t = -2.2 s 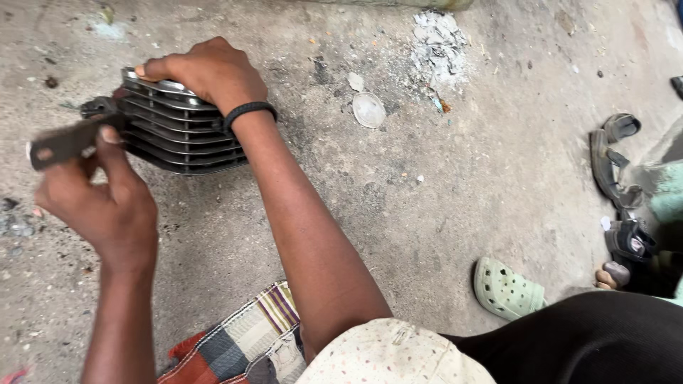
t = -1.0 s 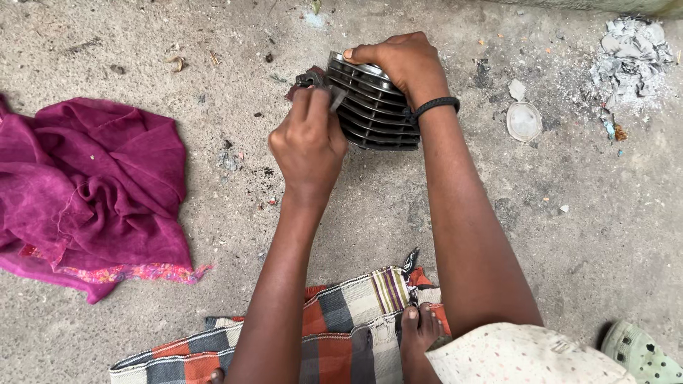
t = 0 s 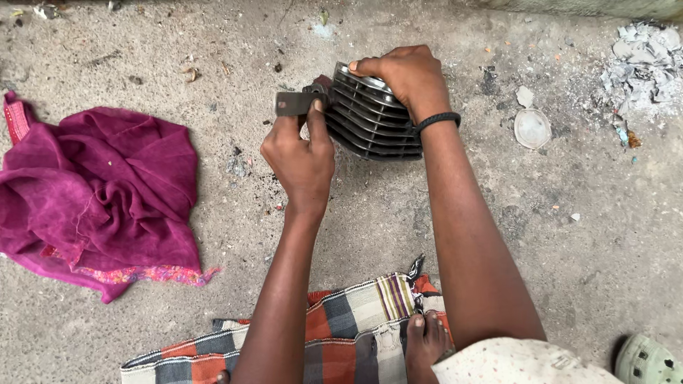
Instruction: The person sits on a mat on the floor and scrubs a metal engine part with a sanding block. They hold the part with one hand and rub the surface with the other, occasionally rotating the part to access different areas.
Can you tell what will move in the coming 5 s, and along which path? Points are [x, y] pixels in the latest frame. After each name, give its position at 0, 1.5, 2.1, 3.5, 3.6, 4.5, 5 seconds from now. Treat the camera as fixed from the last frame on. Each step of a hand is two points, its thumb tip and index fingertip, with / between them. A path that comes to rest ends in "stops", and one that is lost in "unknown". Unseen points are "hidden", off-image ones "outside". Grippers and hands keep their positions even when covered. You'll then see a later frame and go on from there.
flat metal scraper blade: [300, 103] [308, 121] [299, 124] [310, 116] [297, 116] [278, 138] [259, 141]
left hand: [312, 105]/[314, 107] [315, 119]/[314, 111] [314, 122]/[319, 116] [322, 112]/[331, 120] [310, 116]/[314, 112] [280, 128]/[285, 127] [269, 131]/[267, 133]

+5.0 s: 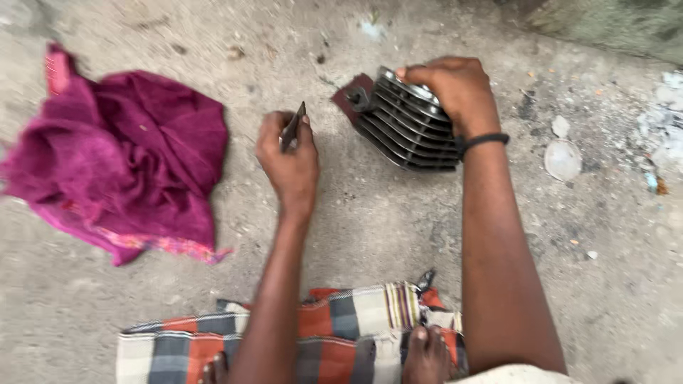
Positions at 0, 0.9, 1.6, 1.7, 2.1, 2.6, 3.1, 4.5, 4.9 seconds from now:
finned metal engine part: [406, 124] [408, 124] [403, 124] [404, 125] [404, 125] [402, 127] [411, 116] [435, 135] [433, 134]
flat metal scraper blade: [292, 126] [313, 134] [313, 129] [315, 128] [311, 140] [328, 139] [311, 124] [365, 104] [366, 101]
left hand: [304, 118]/[301, 120] [333, 144]/[329, 129] [334, 131]/[335, 125] [336, 123]/[336, 120] [331, 139]/[327, 132] [336, 139]/[345, 129] [325, 122]/[324, 108] [380, 109]/[378, 108] [379, 111]/[377, 111]
right hand: [402, 77]/[413, 73] [405, 77]/[413, 77] [399, 77]/[407, 77] [399, 78]/[409, 79] [399, 80]/[411, 77] [398, 83]/[412, 77] [403, 71]/[409, 70] [441, 102]/[435, 82] [439, 101]/[433, 81]

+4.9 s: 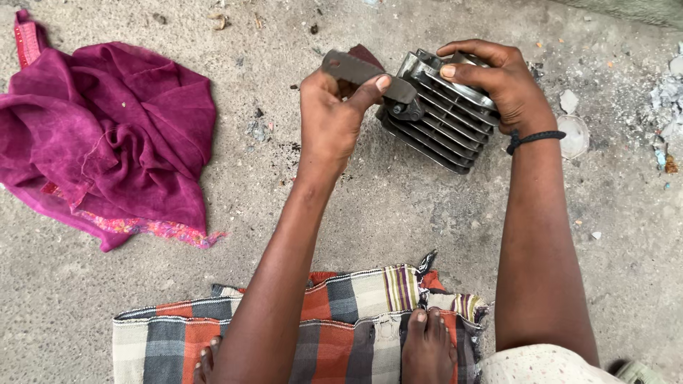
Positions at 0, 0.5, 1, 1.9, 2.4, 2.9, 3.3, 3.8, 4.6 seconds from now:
flat metal scraper blade: [368, 76] [367, 80] [323, 84] [352, 106] [364, 108] [339, 106] [346, 101] [350, 94] [387, 80]
left hand: [383, 87]/[381, 87] [380, 88]/[378, 84] [339, 82]/[336, 78] [361, 99]/[362, 110] [366, 102]/[368, 103] [351, 97]/[342, 109] [357, 103]/[354, 106] [362, 87]/[356, 97] [400, 86]/[393, 92]
right hand: [447, 76]/[441, 54] [439, 76]/[437, 53] [438, 74]/[437, 52] [436, 69]/[436, 51] [430, 72]/[430, 53] [436, 71]/[435, 51] [430, 70]/[431, 53] [446, 68]/[443, 53] [453, 76]/[448, 54]

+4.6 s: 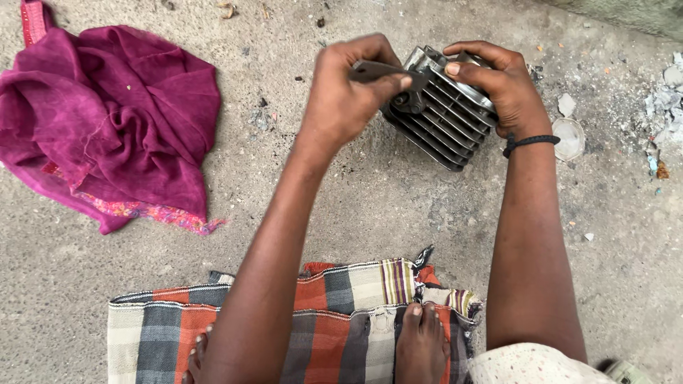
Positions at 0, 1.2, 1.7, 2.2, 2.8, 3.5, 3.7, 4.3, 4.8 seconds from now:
finned metal engine part: [442, 111] [460, 94] [462, 86] [458, 85] [465, 88] [458, 101] [457, 106] [460, 114] [450, 116]
flat metal scraper blade: [386, 75] [370, 87] [393, 50] [400, 21] [421, 66] [401, 25] [424, 34] [425, 58] [418, 64]
left hand: [399, 81]/[392, 87] [388, 89]/[380, 85] [411, 54]/[421, 44] [415, 35]/[421, 30] [442, 67]/[437, 67] [415, 37]/[412, 31] [436, 52]/[431, 25] [428, 73]/[435, 66] [425, 76]/[429, 68]
right hand: [451, 73]/[447, 52] [475, 52]/[473, 39] [491, 38]/[484, 34] [489, 39]/[483, 35] [489, 39]/[483, 34] [470, 56]/[465, 50] [462, 61]/[463, 46] [464, 64]/[469, 61] [463, 70]/[458, 58]

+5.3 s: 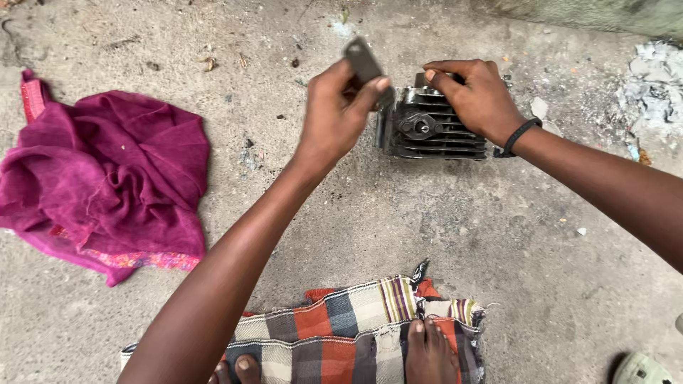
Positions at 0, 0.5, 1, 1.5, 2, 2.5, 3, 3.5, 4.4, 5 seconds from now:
finned metal engine part: [431, 122] [437, 124] [439, 122] [434, 120] [437, 118] [437, 112] [442, 107] [436, 106] [445, 112] [442, 122]
flat metal scraper blade: [368, 71] [396, 65] [391, 85] [390, 76] [380, 131] [371, 185] stops
left hand: [382, 84]/[378, 82] [400, 78]/[396, 75] [398, 102]/[402, 94] [396, 93]/[400, 82] [364, 147]/[334, 114] [463, 287]/[489, 236] [536, 360]/[582, 308] [528, 360]/[575, 303] [443, 293]/[460, 215] [458, 268]/[472, 185]
right hand: [429, 76]/[426, 71] [430, 78]/[429, 77] [435, 75]/[435, 77] [427, 74]/[427, 77] [435, 71]/[436, 69] [437, 66]/[435, 67] [437, 61]/[441, 63] [433, 60]/[438, 60] [441, 65]/[442, 66] [445, 79]/[445, 80]

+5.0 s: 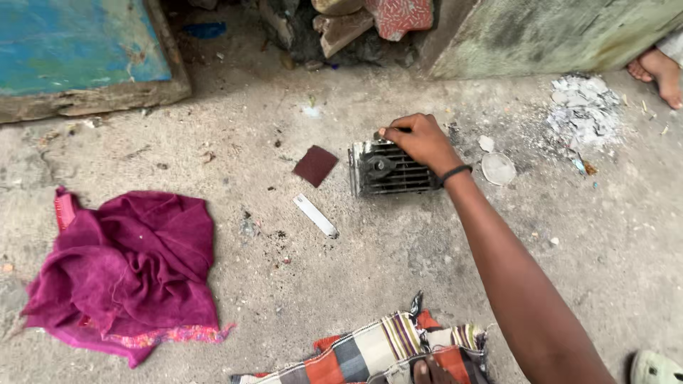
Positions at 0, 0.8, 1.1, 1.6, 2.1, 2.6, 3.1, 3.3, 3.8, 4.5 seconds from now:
flat metal scraper blade: [316, 215] [316, 215] [316, 215] [316, 215] [321, 216] [329, 185] [343, 136] [347, 144] [335, 137] [337, 157]
left hand: [422, 287]/[414, 212] [378, 185]/[379, 132] [369, 195]/[376, 130] [373, 212]/[385, 152] [301, 211]/[316, 197] [288, 189]/[294, 188] [339, 134]/[335, 122] [345, 139]/[342, 126] [337, 135]/[333, 123] [334, 153]/[331, 146]
right hand: [385, 134]/[388, 134] [227, 358]/[157, 272] [235, 302]/[196, 231] [372, 128]/[381, 122] [373, 139]/[383, 141] [373, 137]/[381, 139] [376, 136]/[385, 138] [376, 136]/[383, 137] [377, 138]/[383, 138] [380, 140]/[385, 136]

